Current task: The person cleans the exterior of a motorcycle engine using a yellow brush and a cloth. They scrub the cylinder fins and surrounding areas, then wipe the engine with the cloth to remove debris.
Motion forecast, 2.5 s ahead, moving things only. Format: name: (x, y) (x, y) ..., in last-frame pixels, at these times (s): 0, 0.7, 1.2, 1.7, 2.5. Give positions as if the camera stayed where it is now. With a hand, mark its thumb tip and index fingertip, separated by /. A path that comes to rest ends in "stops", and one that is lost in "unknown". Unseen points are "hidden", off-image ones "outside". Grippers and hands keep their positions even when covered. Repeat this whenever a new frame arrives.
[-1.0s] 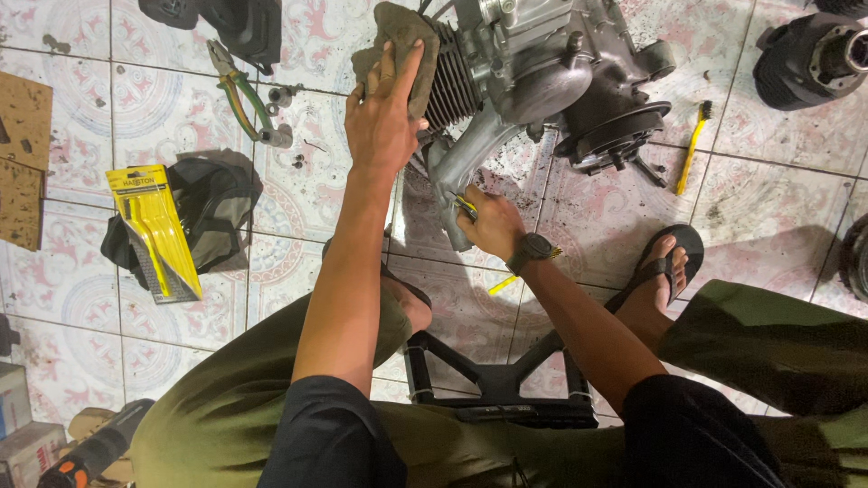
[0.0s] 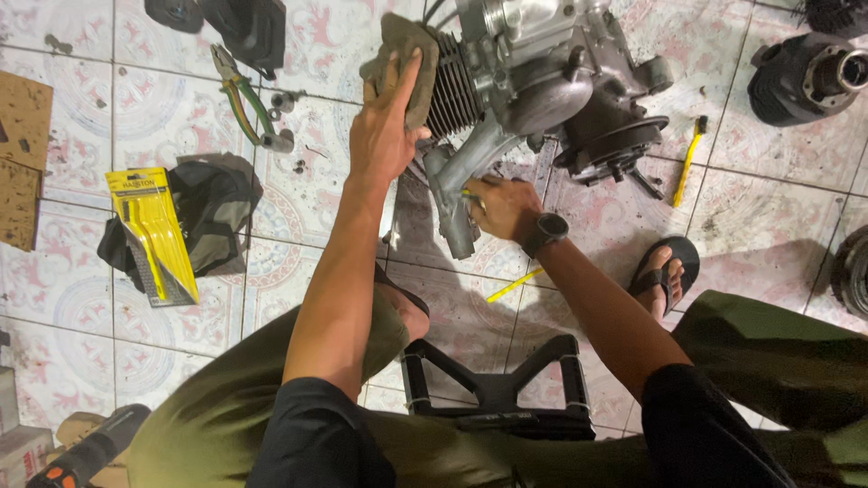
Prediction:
small yellow brush: (472, 195) (467, 186) (469, 183) (470, 198) (441, 167)
brown-grey cloth: (408, 60) (413, 51) (414, 51) (414, 50) (389, 46)
left hand: (425, 133)/(414, 54) (436, 122)/(405, 40) (437, 124)/(406, 43) (437, 122)/(404, 42) (371, 84)/(355, 54)
right hand: (471, 201)/(466, 186) (469, 188)/(465, 182) (470, 184)/(470, 177) (475, 203)/(470, 189) (456, 163)/(438, 163)

